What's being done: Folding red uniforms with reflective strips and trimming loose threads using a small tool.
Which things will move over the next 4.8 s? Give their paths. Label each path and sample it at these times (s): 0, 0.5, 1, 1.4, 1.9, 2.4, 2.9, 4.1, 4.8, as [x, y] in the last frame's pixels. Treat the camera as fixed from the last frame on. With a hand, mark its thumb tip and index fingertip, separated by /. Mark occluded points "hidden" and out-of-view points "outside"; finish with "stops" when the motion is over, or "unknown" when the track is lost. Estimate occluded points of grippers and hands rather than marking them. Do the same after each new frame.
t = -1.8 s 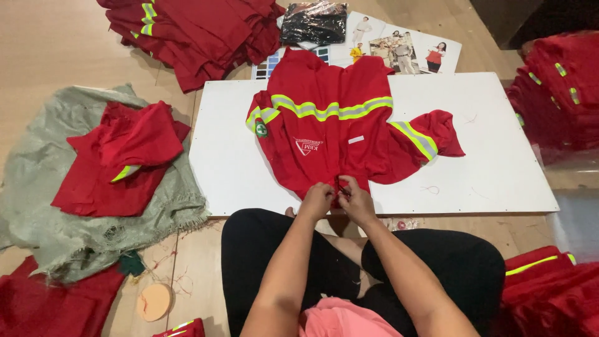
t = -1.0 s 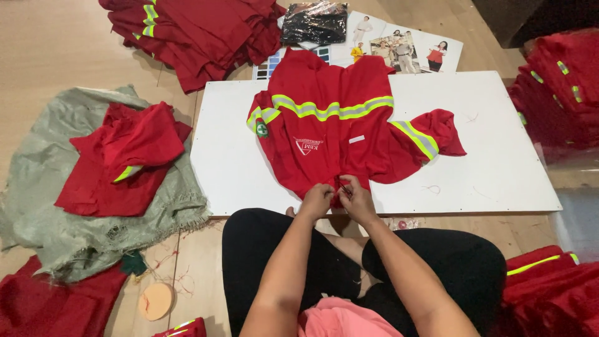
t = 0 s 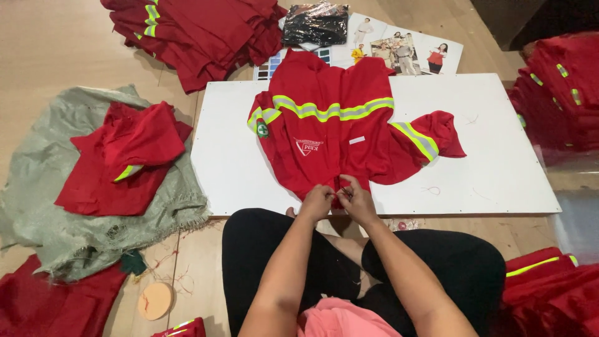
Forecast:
small black thread snips: [346, 195] [348, 193] [346, 192] [343, 193] [349, 189] hidden hidden [332, 205] [334, 203]
left hand: [332, 198]/[334, 195] [332, 198]/[333, 195] [330, 195]/[332, 193] [331, 197]/[333, 196] [329, 195]/[331, 193] [319, 188]/[320, 185] [316, 187]/[315, 175] [276, 153]/[267, 160] [289, 162]/[283, 159]
right hand: [340, 198]/[340, 178] [343, 199]/[341, 182] [338, 197]/[339, 181] [339, 198]/[339, 185] [343, 195]/[345, 183] [349, 189]/[347, 181] [354, 199]/[341, 194] [330, 214]/[327, 201] [334, 211]/[330, 202]

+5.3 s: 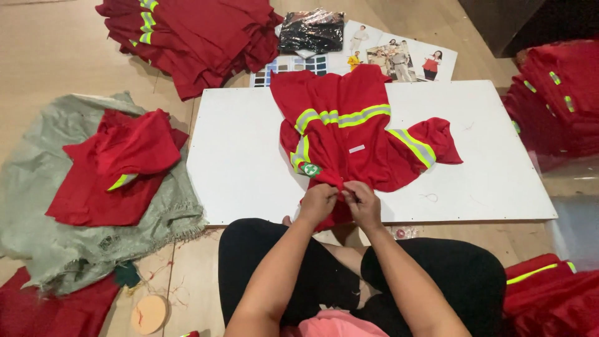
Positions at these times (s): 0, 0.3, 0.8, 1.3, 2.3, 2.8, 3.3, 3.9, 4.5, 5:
red uniform shirt with reflective strips: [346, 139] [348, 136] [347, 135] [347, 138] [348, 144] [349, 143] [348, 143] [349, 142] [349, 144] [359, 147]
left hand: [334, 198]/[338, 192] [334, 197]/[339, 191] [345, 221]/[342, 210] [320, 187]/[317, 189] [324, 179]/[320, 163] [316, 183]/[312, 171] [308, 176]/[309, 178] [308, 154]/[310, 162] [295, 158]/[297, 165] [322, 181]/[325, 186]
right hand: [343, 193]/[344, 187] [352, 183]/[351, 187] [358, 190]/[360, 198] [347, 192]/[349, 190] [364, 228]/[358, 218] [364, 227]/[358, 216] [361, 228]/[356, 217] [361, 227]/[356, 218] [369, 215]/[369, 203] [391, 192]/[392, 189]

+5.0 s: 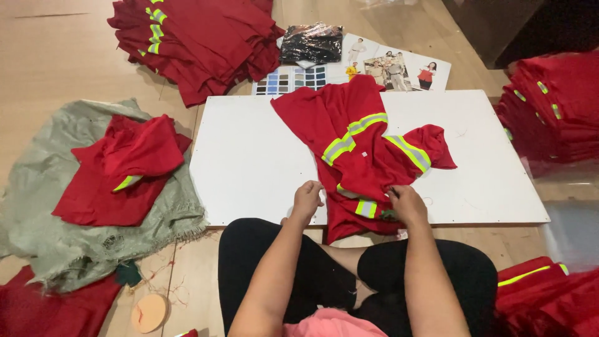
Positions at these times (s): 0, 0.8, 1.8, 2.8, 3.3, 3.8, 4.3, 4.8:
small black thread snips: hidden [339, 199] [336, 195] [344, 193] [350, 189] [351, 192] [355, 196] [356, 197]
left hand: [320, 184]/[323, 190] [323, 192]/[324, 193] [323, 189]/[328, 189] [297, 179]/[296, 182] [301, 189]/[296, 187] [292, 168]/[288, 167] [328, 207]/[327, 202] [276, 177]/[278, 175]
right hand: [388, 195]/[388, 192] [341, 198]/[335, 200] [342, 193]/[332, 202] [339, 195]/[336, 192] [339, 197]/[341, 200] [342, 199]/[344, 196] [346, 202]/[349, 199] [345, 203]/[347, 200]

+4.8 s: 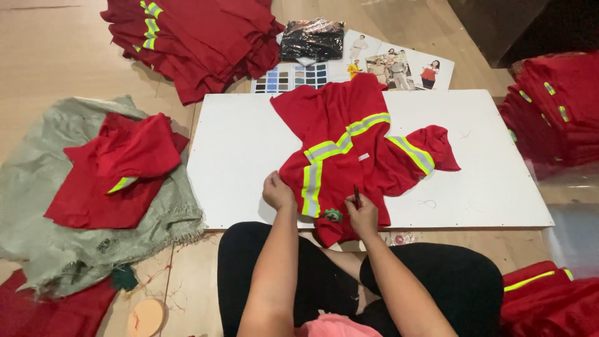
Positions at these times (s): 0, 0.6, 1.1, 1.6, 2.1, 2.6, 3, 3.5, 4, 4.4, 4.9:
red uniform shirt with reflective strips: [350, 154] [350, 150] [353, 149] [353, 149] [353, 149] [356, 149] [356, 150] [339, 148] [340, 149] [377, 163] [374, 164]
small black thread snips: [357, 197] [362, 193] [380, 191] [371, 193] [356, 200] [508, 179] hidden hidden hidden hidden [400, 169]
left hand: [276, 176]/[278, 173] [341, 194]/[340, 194] [286, 166]/[274, 166] [324, 180]/[321, 170] [346, 206]/[340, 181] [346, 225]/[348, 199] [286, 180]/[280, 180] [291, 178]/[266, 167] [283, 179]/[262, 183] [365, 247]/[366, 239] [349, 204]/[350, 186]
right hand: [346, 203]/[348, 199] [350, 200]/[350, 199] [365, 198]/[368, 194] [358, 200]/[362, 190] [350, 210]/[356, 208] [481, 182]/[489, 185] [531, 215]/[583, 231] [390, 205]/[380, 200] [399, 189]/[396, 187] [440, 175]/[440, 166] [409, 173]/[406, 169]

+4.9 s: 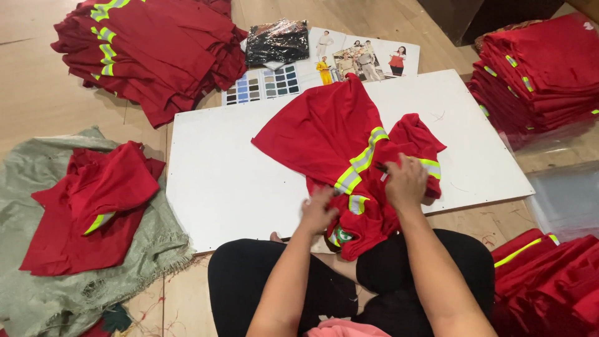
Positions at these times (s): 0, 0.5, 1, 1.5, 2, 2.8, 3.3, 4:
small black thread snips: [382, 168] [351, 212] [348, 205] [344, 197] [401, 170] [357, 196] [337, 208] [338, 193]
left hand: [336, 210]/[335, 191] [305, 191]/[305, 195] [308, 187]/[311, 188] [315, 203]/[317, 205] [285, 198]/[292, 200] [311, 204]/[290, 186] [314, 202]/[319, 191] [322, 235]/[330, 221]
right hand: [392, 170]/[387, 166] [353, 222]/[349, 224] [358, 213]/[352, 210] [327, 201]/[328, 198] [386, 169]/[387, 175] [356, 186]/[358, 182] [342, 220]/[338, 217] [336, 200]/[338, 201]

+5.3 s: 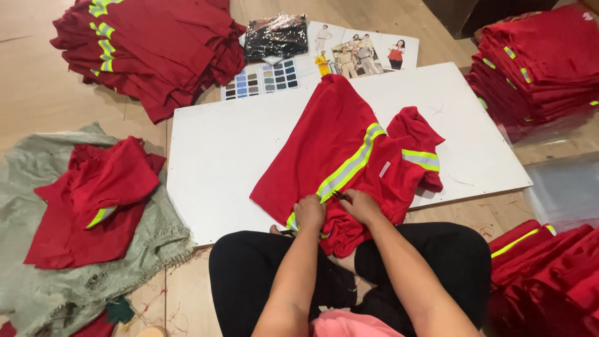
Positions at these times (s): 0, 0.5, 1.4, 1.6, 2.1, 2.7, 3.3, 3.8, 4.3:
red uniform shirt with reflective strips: [354, 167] [356, 162] [354, 165] [335, 172] [338, 167] [317, 159] [309, 161] [301, 168] [303, 167]
small black thread snips: [341, 196] [339, 186] [354, 175] [354, 176] [354, 179] [408, 164] [392, 161] [327, 178] [339, 173]
left hand: [326, 205]/[319, 203] [319, 186]/[320, 184] [299, 183]/[296, 180] [260, 188]/[245, 190] [344, 209]/[336, 173] [270, 178]/[249, 176] [298, 194]/[273, 165] [311, 165]/[305, 150] [277, 147]/[281, 149]
right hand: [342, 203]/[343, 198] [338, 191]/[341, 186] [350, 177]/[352, 173] [414, 158]/[413, 157] [352, 190]/[347, 187] [397, 168]/[399, 163] [382, 166]/[382, 165] [325, 183]/[324, 170] [335, 178]/[336, 170]

